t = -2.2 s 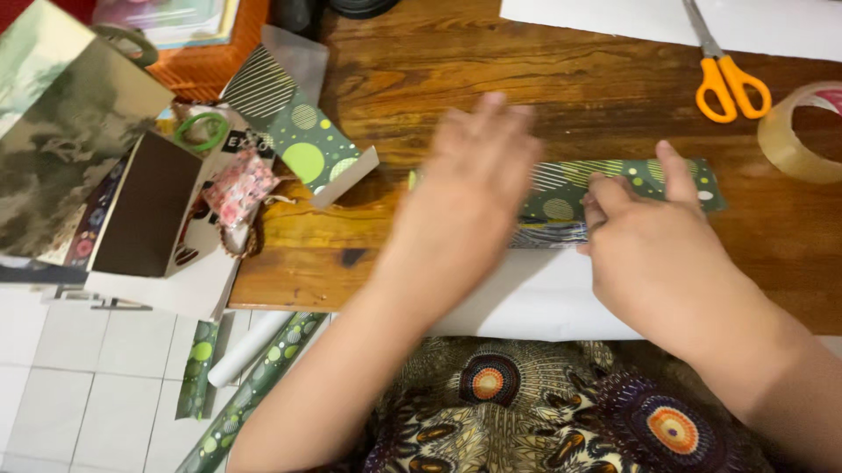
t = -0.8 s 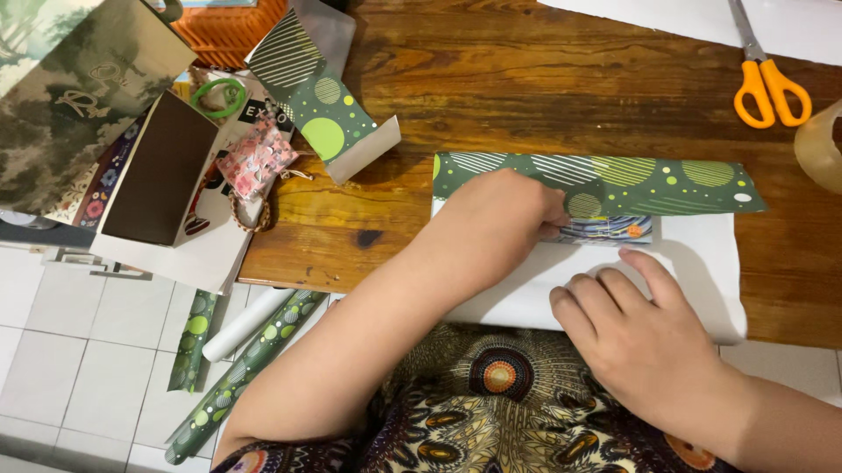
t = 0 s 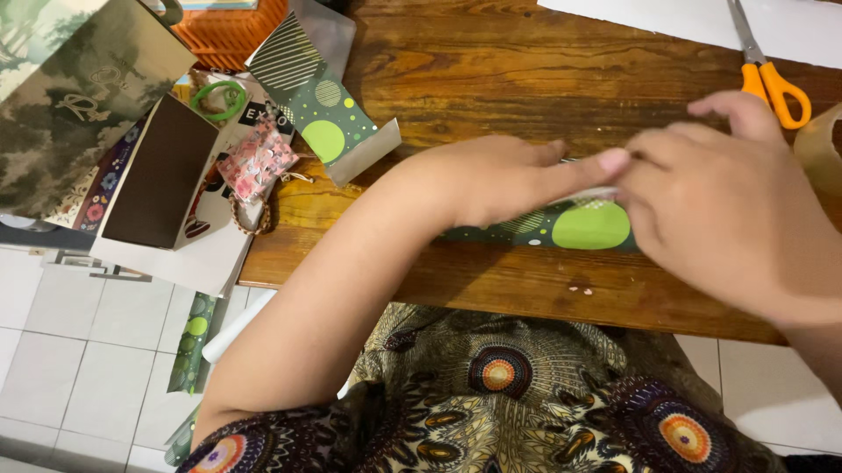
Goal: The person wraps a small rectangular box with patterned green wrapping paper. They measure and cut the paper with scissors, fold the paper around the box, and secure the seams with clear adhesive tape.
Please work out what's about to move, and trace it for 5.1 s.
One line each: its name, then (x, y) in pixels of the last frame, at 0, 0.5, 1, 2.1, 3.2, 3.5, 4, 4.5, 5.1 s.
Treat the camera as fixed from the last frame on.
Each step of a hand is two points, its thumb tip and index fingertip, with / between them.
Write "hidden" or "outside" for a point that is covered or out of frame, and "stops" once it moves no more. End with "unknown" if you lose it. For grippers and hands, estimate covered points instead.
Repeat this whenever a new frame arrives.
green patterned wrapping paper around box: (589, 221) (591, 211) (591, 211) (589, 205) (581, 197) (583, 197) (591, 202) (584, 210) (577, 211)
clear adhesive tape roll: (822, 152) (822, 152) (822, 152) (822, 152) (822, 152) (822, 152) (826, 134) outside (565, 84)
left hand: (601, 187)/(550, 152) (546, 198)/(552, 158) (534, 186)/(523, 157) (454, 125)/(467, 96) (584, 221)/(544, 146) (597, 221)/(545, 148) (548, 195)/(544, 153) (559, 173)/(543, 169) (553, 170)/(529, 125)
right hand: (636, 196)/(632, 196) (605, 182)/(605, 169) (605, 171)/(598, 171) (597, 168)/(598, 161) (600, 220)/(587, 160) (640, 205)/(618, 160) (782, 149)/(799, 158) (777, 97)/(777, 79) (590, 84)/(605, 51)

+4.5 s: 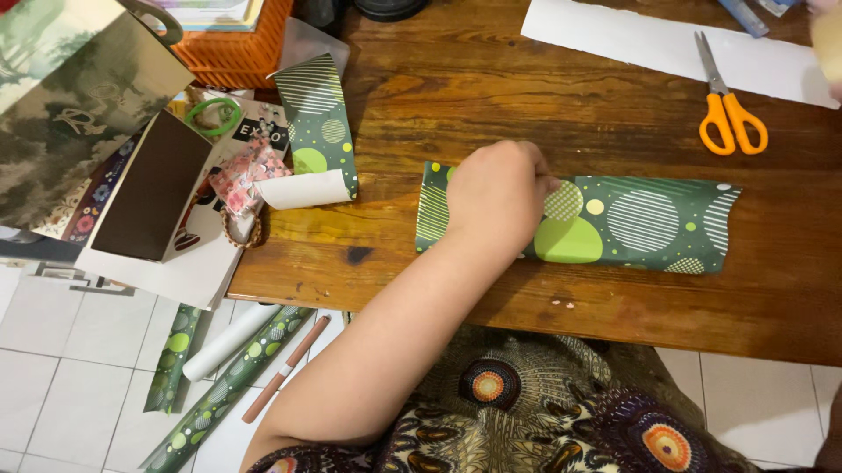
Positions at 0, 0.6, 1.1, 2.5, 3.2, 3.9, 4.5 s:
clear adhesive tape roll: (829, 46) (561, 100) (564, 121) (584, 137) (594, 129) (586, 140) (604, 134)
left hand: (554, 184)/(538, 181) (548, 181)/(526, 139) (540, 185)/(530, 92) (544, 188)/(553, 99) (541, 183)/(539, 118) (569, 179)/(553, 105) (545, 158)/(549, 122)
right hand: (750, 122)/(750, 105) (583, 103)/(597, 74) (582, 121)/(566, 100) (598, 151)/(581, 126) (637, 137)/(630, 94) (588, 159)/(573, 139) (629, 147)/(623, 113)

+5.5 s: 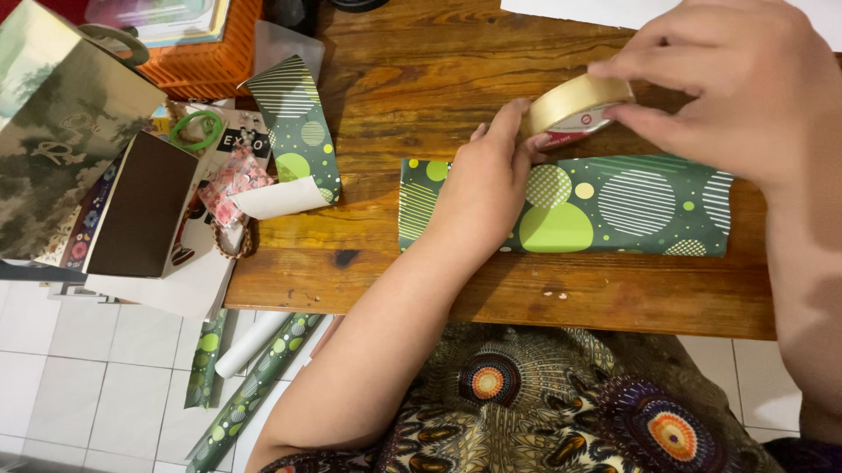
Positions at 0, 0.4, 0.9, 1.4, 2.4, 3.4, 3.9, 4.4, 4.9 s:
clear adhesive tape roll: (576, 112) (575, 106) (566, 117) (572, 113) (575, 128) (581, 131) (579, 133) (580, 132) (572, 112)
left hand: (534, 139)/(529, 101) (531, 142)/(514, 79) (528, 140)/(524, 99) (525, 139)/(524, 99) (547, 151)/(539, 104) (536, 153)/(541, 105) (538, 154)/(543, 106) (536, 154)/(541, 107) (541, 149)/(528, 111)
right hand: (618, 111)/(604, 71) (619, 104)/(598, 57) (586, 131)/(557, 107) (627, 123)/(612, 69) (604, 128)/(581, 115) (591, 154)/(587, 133) (585, 161)/(583, 140) (582, 159)/(587, 140) (591, 134)/(591, 97)

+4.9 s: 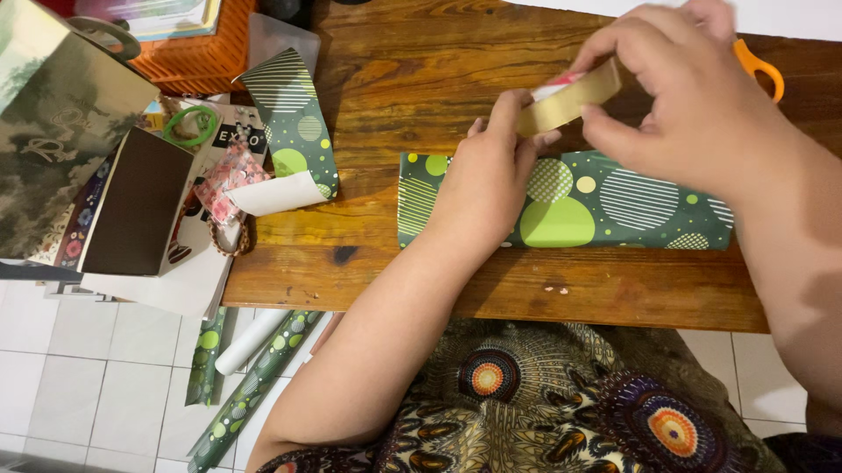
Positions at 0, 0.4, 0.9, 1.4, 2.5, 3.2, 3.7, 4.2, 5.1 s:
clear adhesive tape roll: (570, 100) (533, 78) (532, 81) (552, 77) (570, 80) (555, 97) (558, 100) (560, 95) (559, 104)
orange-handled scissors: (745, 54) (745, 54) (745, 54) (745, 54) (745, 54) (745, 54) (745, 54) (745, 54) (723, 33)
left hand: (539, 138)/(525, 100) (527, 126)/(521, 103) (529, 126)/(529, 101) (532, 130)/(537, 105) (526, 160)/(518, 116) (517, 158)/(528, 89) (516, 168)/(572, 85) (564, 132)/(562, 96) (550, 122)/(548, 111)
right hand: (590, 123)/(589, 84) (589, 90)/(591, 72) (587, 84)/(598, 86) (616, 58)/(622, 52) (599, 87)/(597, 84) (586, 121)/(581, 107) (609, 106)/(598, 96) (590, 102)/(584, 90) (726, 91)/(771, 50)

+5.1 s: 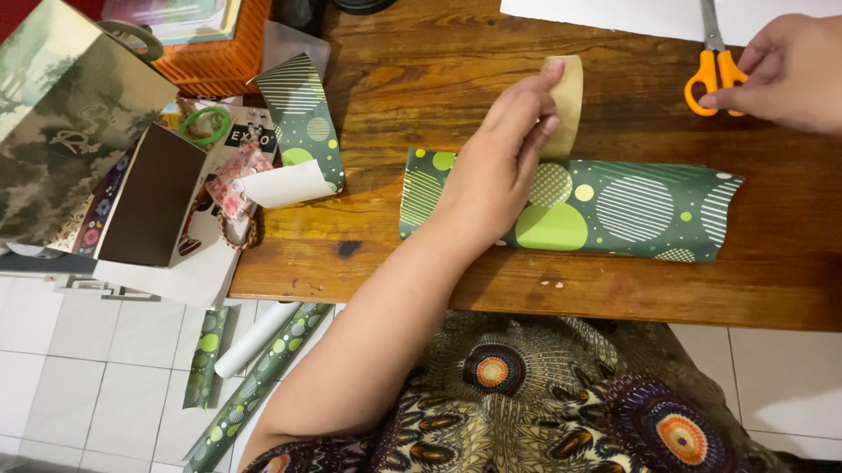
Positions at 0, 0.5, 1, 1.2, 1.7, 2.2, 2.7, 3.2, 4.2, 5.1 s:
orange-handled scissors: (716, 54) (743, 72) (750, 108) (763, 94) (727, 94) (684, 93) (675, 102) (676, 110) (771, 90) (696, 104)
left hand: (553, 124)/(552, 115) (550, 121)/(551, 106) (556, 119)/(557, 91) (554, 125)/(555, 68) (561, 130)/(552, 65) (559, 127)/(559, 88) (560, 129)/(557, 116) (558, 134)/(557, 125) stops
right hand: (720, 108)/(761, 71) (772, 119)/(769, 90) (775, 137)/(764, 115) (774, 135)/(760, 109) (781, 113)/(746, 78) (750, 107)/(701, 64) (760, 113)/(693, 89) (763, 118)/(704, 87) (759, 149)/(748, 117) (735, 144)/(741, 113)

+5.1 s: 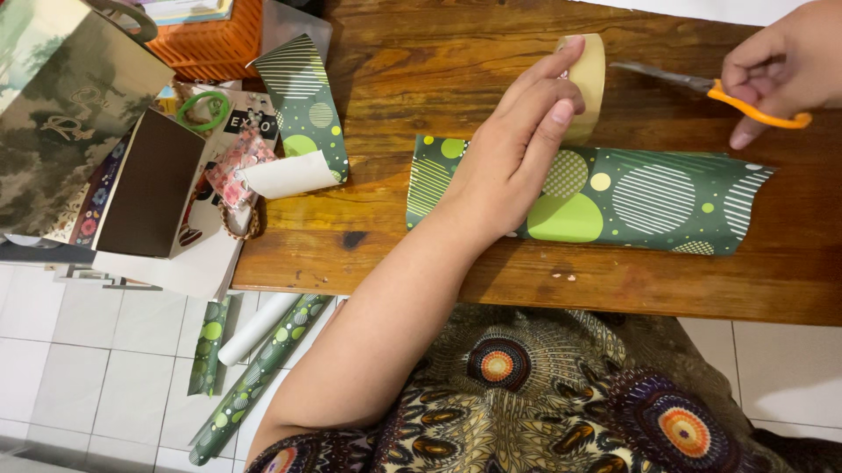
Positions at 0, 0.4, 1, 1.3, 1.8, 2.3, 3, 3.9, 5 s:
clear adhesive tape roll: (583, 88) (583, 88) (586, 89) (586, 89) (589, 90) (587, 96) (586, 97) hidden (607, 38)
orange-handled scissors: (713, 89) (697, 91) (646, 73) (630, 80) (602, 69) stops
left hand: (566, 107)/(577, 115) (567, 108)/(576, 114) (567, 111)/(578, 117) (568, 112)/(577, 118) (573, 113)/(583, 117) (564, 114)/(578, 108) (562, 113)/(581, 68) (561, 115)/(573, 124) (561, 109)/(575, 101)
right hand: (752, 132)/(759, 99) (740, 119)/(727, 115) (678, 96)/(672, 78) (667, 110)/(669, 96) (643, 108)/(641, 83) (604, 147)/(606, 130) (638, 115)/(618, 100) (645, 31)/(644, 21) (638, 48)/(639, 41)

